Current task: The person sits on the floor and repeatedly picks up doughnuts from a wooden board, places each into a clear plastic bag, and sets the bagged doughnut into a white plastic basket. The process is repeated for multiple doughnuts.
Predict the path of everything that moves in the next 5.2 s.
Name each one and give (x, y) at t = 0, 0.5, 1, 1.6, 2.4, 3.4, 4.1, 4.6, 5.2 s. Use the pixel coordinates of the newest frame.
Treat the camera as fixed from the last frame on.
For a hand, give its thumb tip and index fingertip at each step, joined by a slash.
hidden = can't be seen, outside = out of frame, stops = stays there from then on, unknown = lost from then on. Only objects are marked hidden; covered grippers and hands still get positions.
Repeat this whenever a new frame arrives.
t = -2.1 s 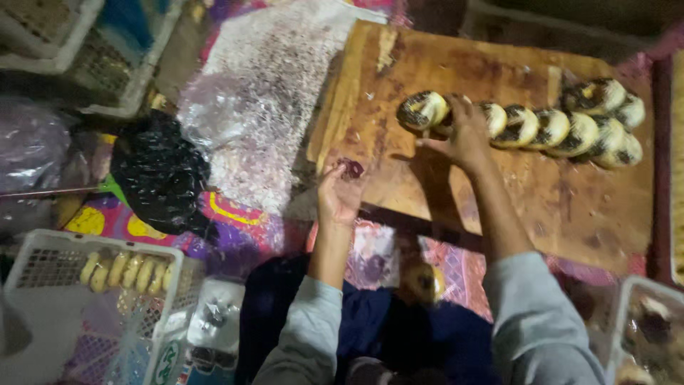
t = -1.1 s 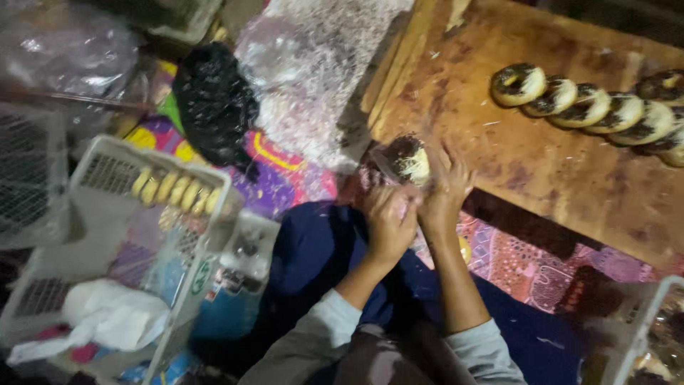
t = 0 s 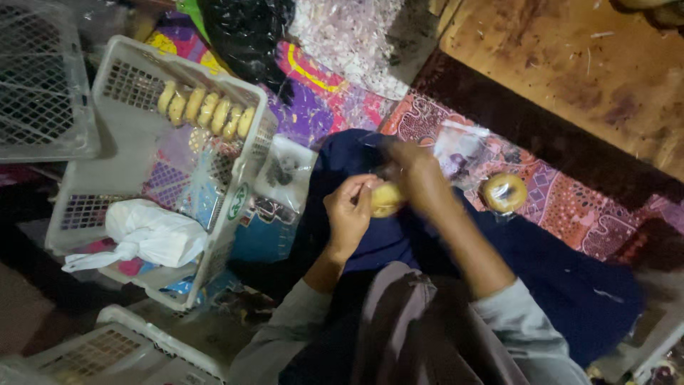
chocolate and cheese doughnut: (384, 198) (371, 194) (373, 184) (509, 192) (522, 190) stops
small clear plastic bag: (383, 192) (371, 190) (373, 184) (510, 191) (520, 191) stops
small clear plastic bag: hidden hidden hidden hidden (467, 150) (466, 154) (504, 167) (537, 178) (501, 82)
left hand: (367, 183)/(371, 178) (326, 166)/(352, 155) (346, 180)/(347, 195) (455, 143)/(468, 121) (459, 147)/(461, 139) (452, 152)/(456, 142) (475, 145)/(477, 138) (503, 190)/(518, 174) (486, 52)/(507, 54)
right hand: (397, 166)/(390, 144) (392, 186)/(381, 172) (401, 177)/(403, 184) (535, 178)/(556, 174) (498, 148)/(508, 143) (501, 148)/(501, 140) (485, 178)/(485, 166) (520, 185)/(537, 172) (621, 56)/outside

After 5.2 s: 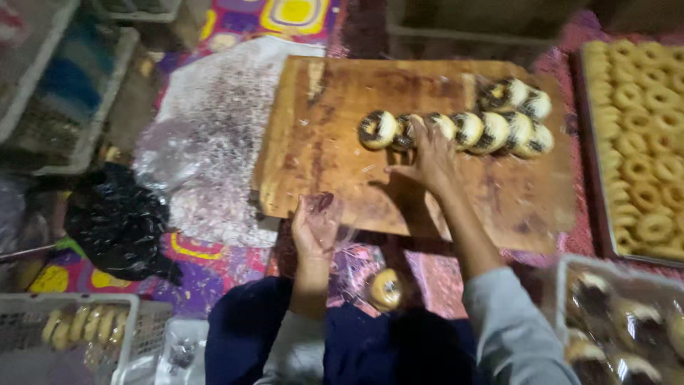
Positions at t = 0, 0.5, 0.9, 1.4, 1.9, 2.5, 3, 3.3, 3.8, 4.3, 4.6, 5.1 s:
chocolate and cheese doughnut: (386, 289) (386, 289) (386, 289) (386, 289) (386, 289) (386, 289) (386, 289) (386, 289) (393, 298) (367, 297) (280, 316) (72, 384)
chocolate and cheese doughnut: (377, 129) (378, 204) (347, 209) (288, 279) (255, 362) (265, 347) (252, 336) (288, 337) (393, 289) (369, 291) (272, 316) outside
doughnut in clear wrapper: (376, 301) (376, 301) (376, 301) (376, 301) (376, 301) (376, 301) (376, 301) (376, 301) (370, 302) (365, 303) (293, 314) (94, 378)
small clear plastic bag: (386, 289) (386, 289) (386, 289) (386, 289) (386, 289) (386, 289) (386, 289) (386, 289) (393, 298) (367, 297) (280, 316) (73, 384)
small clear plastic bag: (323, 216) (307, 204) (345, 211) (289, 279) (257, 352) (267, 340) (255, 334) (290, 336) (394, 288) (371, 290) (274, 314) outside
left hand: (302, 201)/(315, 198) (286, 196)/(298, 186) (357, 239)/(335, 217) (308, 311)/(306, 294) (250, 332)/(253, 323) (245, 357)/(239, 343) (229, 358)/(237, 359) (270, 349)/(270, 355) (395, 280)/(385, 264) (363, 294)/(356, 268) (264, 327)/(273, 300) (106, 384)/(49, 376)
right hand: (390, 173)/(417, 121) (372, 229)/(392, 183) (341, 231)/(362, 194) (308, 293)/(302, 254) (247, 351)/(240, 337) (292, 351)/(288, 320) (285, 323)/(292, 328) (314, 327)/(320, 321) (393, 281)/(403, 274) (377, 281)/(381, 285) (372, 270)/(373, 268) (393, 279)/(396, 270)

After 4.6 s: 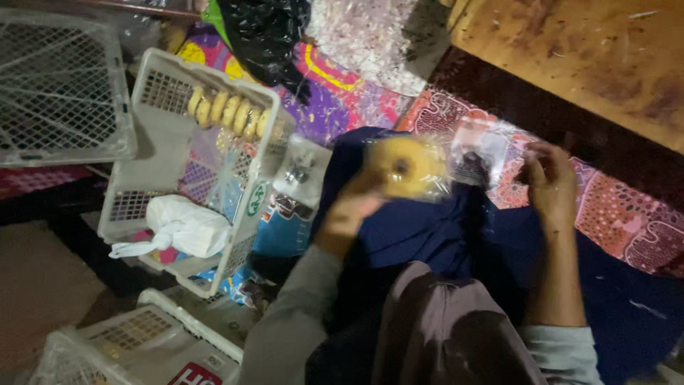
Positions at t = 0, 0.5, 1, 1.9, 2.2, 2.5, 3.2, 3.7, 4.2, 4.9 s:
chocolate and cheese doughnut: (410, 170) (216, 156) (246, 153) stops
chocolate and cheese doughnut: (400, 167) (206, 153) (213, 149) (226, 142) stops
doughnut in clear wrapper: (423, 174) (231, 158) hidden hidden hidden hidden hidden hidden hidden hidden
small clear plastic bag: (410, 170) (216, 156) (246, 153) stops
small clear plastic bag: (400, 167) (206, 153) hidden hidden hidden hidden hidden hidden hidden hidden
left hand: (389, 174)/(400, 152) (237, 168)/(197, 142) (252, 158)/(243, 140) (481, 153)/(484, 149) (466, 139)/(470, 143) (456, 129)/(464, 111) (489, 156)/(488, 139) (469, 134)/(468, 125) (482, 140)/(491, 130) (475, 126)/(476, 116)
right hand: (532, 163)/(530, 161) (540, 183)/(546, 174) (521, 181)/(524, 171) (505, 147)/(525, 135) (493, 145)/(499, 160) (510, 139)/(508, 152) (485, 159)/(488, 153) (493, 155)/(492, 158) (508, 160)/(514, 155) (525, 156)/(537, 142)

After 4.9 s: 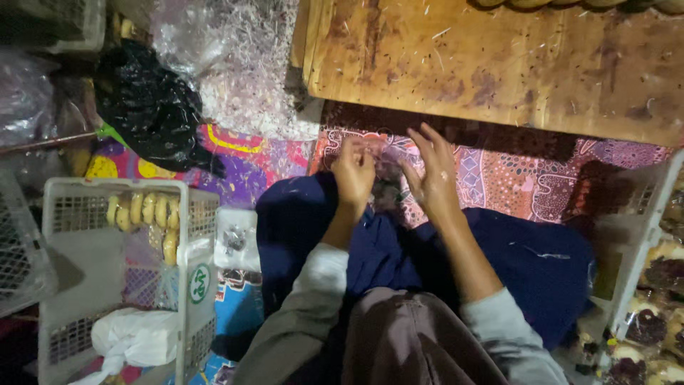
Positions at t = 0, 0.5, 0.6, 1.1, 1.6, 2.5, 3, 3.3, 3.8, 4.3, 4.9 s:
chocolate and cheese doughnut: hidden outside outside (473, 0) (384, 109) (352, 201) (315, 309) (311, 318) (319, 288) (319, 258) (415, 190)
small clear plastic bag: (387, 163) (401, 137) (393, 111) (352, 79) (361, 88) (360, 199) (314, 295) (310, 307) (315, 278) (319, 257) (411, 191)
left hand: (371, 149)/(368, 141) (394, 115)/(384, 97) (385, 90)/(381, 83) (323, 69)/(339, 57) (339, 94)/(360, 71) (394, 234)/(388, 218) (294, 259)/(302, 256) (296, 249)/(301, 244) (303, 286)/(306, 272) (289, 258)/(296, 257) (375, 165)/(367, 164)
right hand: (407, 165)/(410, 151) (402, 161)/(406, 140) (423, 124)/(422, 112) (458, 43)/outside (381, 134)/(407, 87) (383, 189)/(382, 151) (330, 270)/(334, 262) (305, 289)/(290, 276) (344, 271)/(337, 240) (341, 236)/(336, 238) (432, 172)/(426, 177)

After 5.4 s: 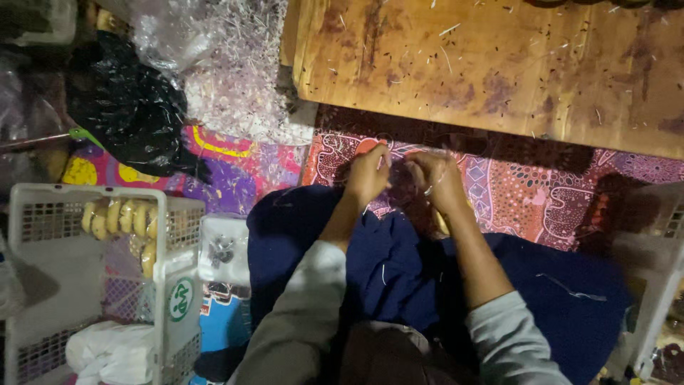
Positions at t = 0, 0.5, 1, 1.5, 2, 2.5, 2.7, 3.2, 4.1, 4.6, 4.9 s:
chocolate and cheese doughnut: outside outside outside (533, 27) (437, 88) (337, 190) (304, 256) (317, 251) (313, 230) (325, 225) (456, 191)
small clear plastic bag: (400, 173) (445, 146) (455, 67) (396, 63) (433, 89) (336, 188) (308, 242) (320, 237) (314, 225) (328, 222) (455, 191)
left hand: (388, 160)/(389, 158) (428, 139)/(427, 130) (436, 51)/(430, 36) (357, 44)/(382, 32) (439, 117)/(403, 84) (336, 211)/(337, 204) (285, 227)/(289, 221) (292, 235)/(298, 229) (288, 241)/(290, 252) (310, 236)/(309, 242) (331, 225)/(332, 227)
right hand: (409, 167)/(406, 159) (469, 159)/(475, 138) (528, 47)/(528, 40) (519, 70)/outside (450, 113)/(472, 58) (353, 204)/(349, 186) (309, 251)/(306, 244) (349, 185)/(341, 163) (346, 213)/(354, 224) (369, 199)/(378, 181) (455, 183)/(459, 181)

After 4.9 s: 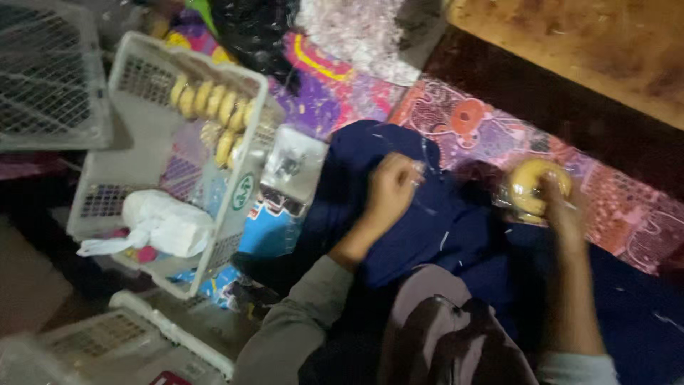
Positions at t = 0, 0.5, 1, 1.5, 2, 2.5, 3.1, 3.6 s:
chocolate and cheese doughnut: (539, 185) (531, 196) (535, 199) (522, 206) stops
small clear plastic bag: (537, 185) (531, 196) (535, 199) (522, 206) stops
thin stack of clear plastic bags: (293, 164) (302, 162) (301, 164) (302, 145) (473, 120) (506, 122) (486, 147) (494, 133)
left hand: (413, 169)/(412, 173) (300, 153)/(306, 148) (301, 157)/(302, 158) (290, 126)/(292, 125) (468, 123)/(460, 112) (474, 128)/(466, 117) (466, 129)/(472, 110) (488, 136)/(478, 126)
right hand: (543, 176)/(543, 178) (532, 192)/(567, 177) (538, 196)/(554, 184) (508, 186)/(514, 170) (508, 125)/(504, 125) (504, 138)/(503, 134) (489, 148)/(497, 150) (487, 142)/(490, 140)

